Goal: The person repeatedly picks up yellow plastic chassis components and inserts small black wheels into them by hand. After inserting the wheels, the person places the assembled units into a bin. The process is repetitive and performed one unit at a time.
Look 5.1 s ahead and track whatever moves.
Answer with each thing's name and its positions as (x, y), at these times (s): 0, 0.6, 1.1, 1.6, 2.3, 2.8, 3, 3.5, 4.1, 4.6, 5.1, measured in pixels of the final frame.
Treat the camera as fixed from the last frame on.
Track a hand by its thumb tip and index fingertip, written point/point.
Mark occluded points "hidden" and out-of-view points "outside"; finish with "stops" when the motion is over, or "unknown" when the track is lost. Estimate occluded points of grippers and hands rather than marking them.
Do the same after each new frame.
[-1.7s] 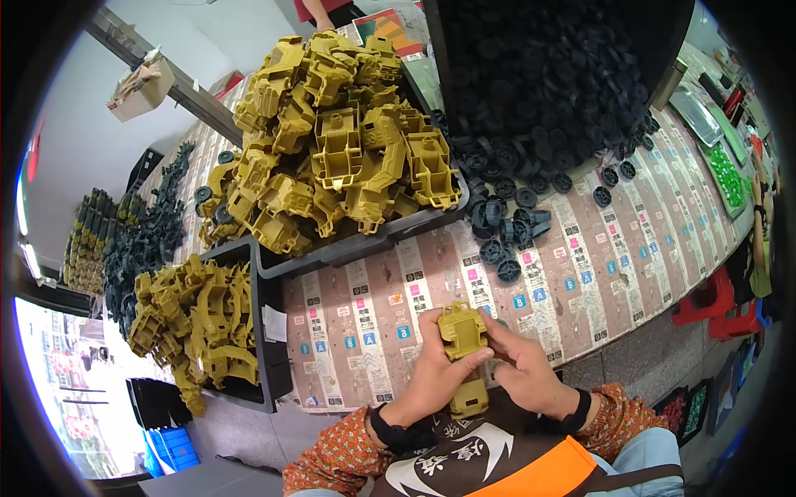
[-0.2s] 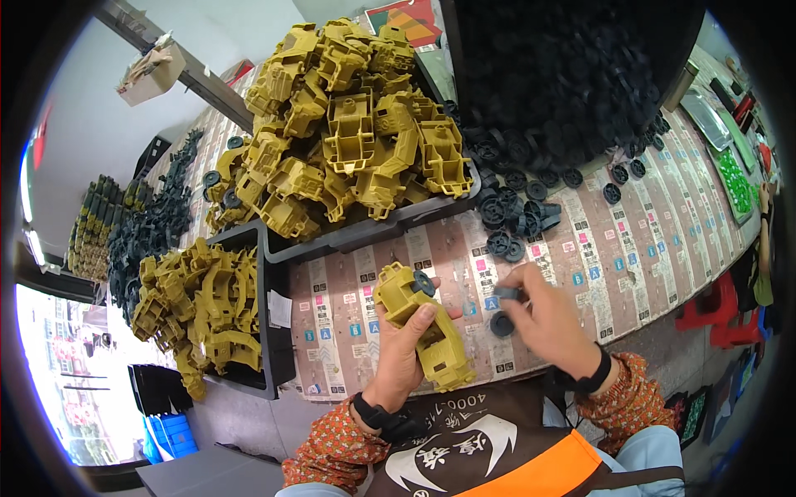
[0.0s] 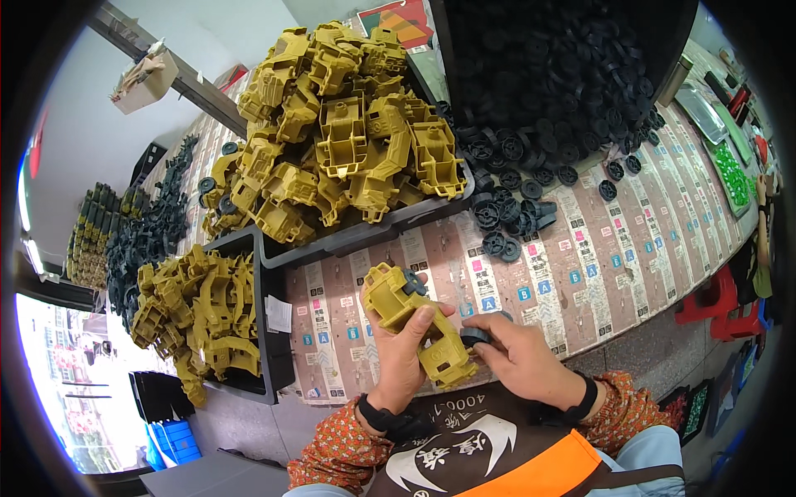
yellow plastic chassis: (418, 324) (420, 325) (449, 359) (422, 329) (433, 356) (451, 352) (454, 351) (454, 352) (411, 323) (408, 319) (415, 320)
small black wheel: (502, 318) (502, 318) (502, 318) (502, 318) (477, 313) (477, 316) (467, 310) (442, 295) (412, 277) (402, 271) hidden
small black wheel: (494, 244) (494, 244) (494, 244) (494, 244) (494, 244) (494, 244) (494, 244) (494, 244) (484, 263) (457, 336) hidden
left hand: (429, 308)/(401, 281) (445, 316)/(380, 275) (479, 374)/(461, 304) (395, 320)/(391, 285) (413, 319)/(424, 288) (472, 343)/(437, 294) (476, 342)/(440, 295) (478, 339)/(450, 293) (417, 309)/(386, 274) (420, 306)/(366, 271) (441, 320)/(362, 280)
right hand: (480, 347)/(468, 321) (478, 379)/(458, 330) (484, 357)/(465, 305) (475, 375)/(477, 359) (487, 331)/(476, 297) (484, 338)/(477, 297) (491, 350)/(475, 300) (488, 349)/(469, 300) (485, 276)/(488, 261) (463, 350)/(446, 320) (473, 372)/(449, 322)

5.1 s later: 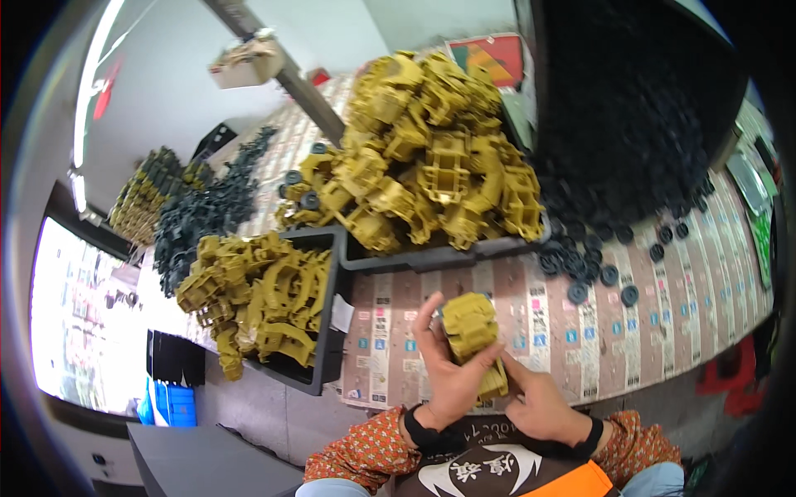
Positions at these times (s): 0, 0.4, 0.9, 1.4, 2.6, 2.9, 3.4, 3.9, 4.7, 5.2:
yellow plastic chassis: (475, 342) (377, 314) (270, 148) (288, 181) stops
yellow plastic chassis: hidden hidden hidden hidden (428, 374) (469, 384) (496, 377) (497, 378) (505, 381) (486, 348)
small black wheel: (577, 292) (577, 292) (577, 292) (577, 292) (577, 292) (574, 289) (531, 331) (528, 342) (521, 320) (516, 306)
small black wheel: (608, 275) (608, 275) (608, 275) (608, 275) (608, 275) (608, 275) (608, 275) (608, 275) (608, 275) (573, 314)
left hand: (500, 345)/(439, 296) (404, 299)/(333, 252) (265, 159)/(262, 124) (292, 237)/(281, 230) (407, 313)/(455, 299) (471, 346)/(490, 337) (501, 355)/(490, 317) (511, 365)/(490, 321) (519, 376)/(504, 329) (503, 332)/(490, 296)
right hand: (512, 399)/(500, 350) (495, 375)/(473, 333) (570, 362)/(560, 342) (570, 357)/(557, 342) (614, 298)/(613, 284) (572, 304)/(581, 284) (532, 342)/(524, 322) (527, 349)/(517, 330) (531, 392)/(527, 330) (612, 283)/(617, 264)

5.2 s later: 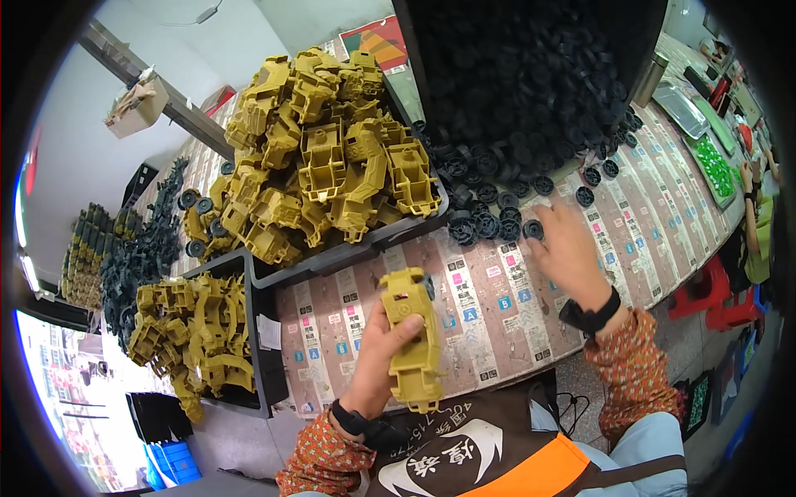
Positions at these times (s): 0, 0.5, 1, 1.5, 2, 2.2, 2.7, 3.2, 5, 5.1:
yellow plastic chassis: (412, 338) (405, 324) (402, 326) (404, 330) (412, 334) (412, 342) (416, 346) (419, 360) (446, 370) (444, 369)
small black wheel: (429, 288) (396, 272) (389, 277) hidden hidden hidden hidden hidden hidden hidden
small black wheel: (499, 282) (454, 341) (457, 341) hidden hidden hidden hidden hidden hidden hidden
small black wheel: hidden hidden hidden hidden hidden hidden hidden (464, 272) (456, 336) (454, 332)
left hand: (423, 319)/(405, 283) (409, 309)/(385, 287) (407, 316)/(384, 292) (417, 322)/(366, 296) (409, 326)/(397, 290) (407, 333)/(408, 302) (386, 356)/(397, 308) (384, 354)/(407, 330) (440, 352)/(426, 322) (442, 358)/(426, 318)
right hand: (540, 238)/(540, 218) (468, 359)/(449, 326) (469, 352)/(452, 325) (475, 378)/(445, 327) (500, 222)/(503, 211) (493, 223)/(495, 214) (496, 277)/(486, 260) (470, 282)/(474, 264) (494, 299)/(484, 284) (505, 269)/(503, 259)

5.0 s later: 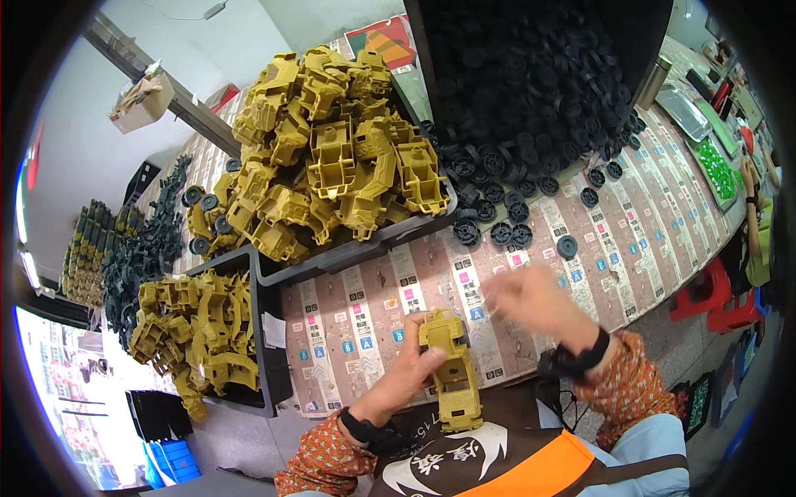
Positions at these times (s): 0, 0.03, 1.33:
yellow plastic chassis: (451, 369) (449, 368) (392, 326)
left hand: (446, 351)/(431, 321) (448, 357)/(431, 317) (400, 318)/(341, 290)
right hand: (499, 298)/(489, 284) (510, 269)/(508, 259) (465, 373)/(443, 340)

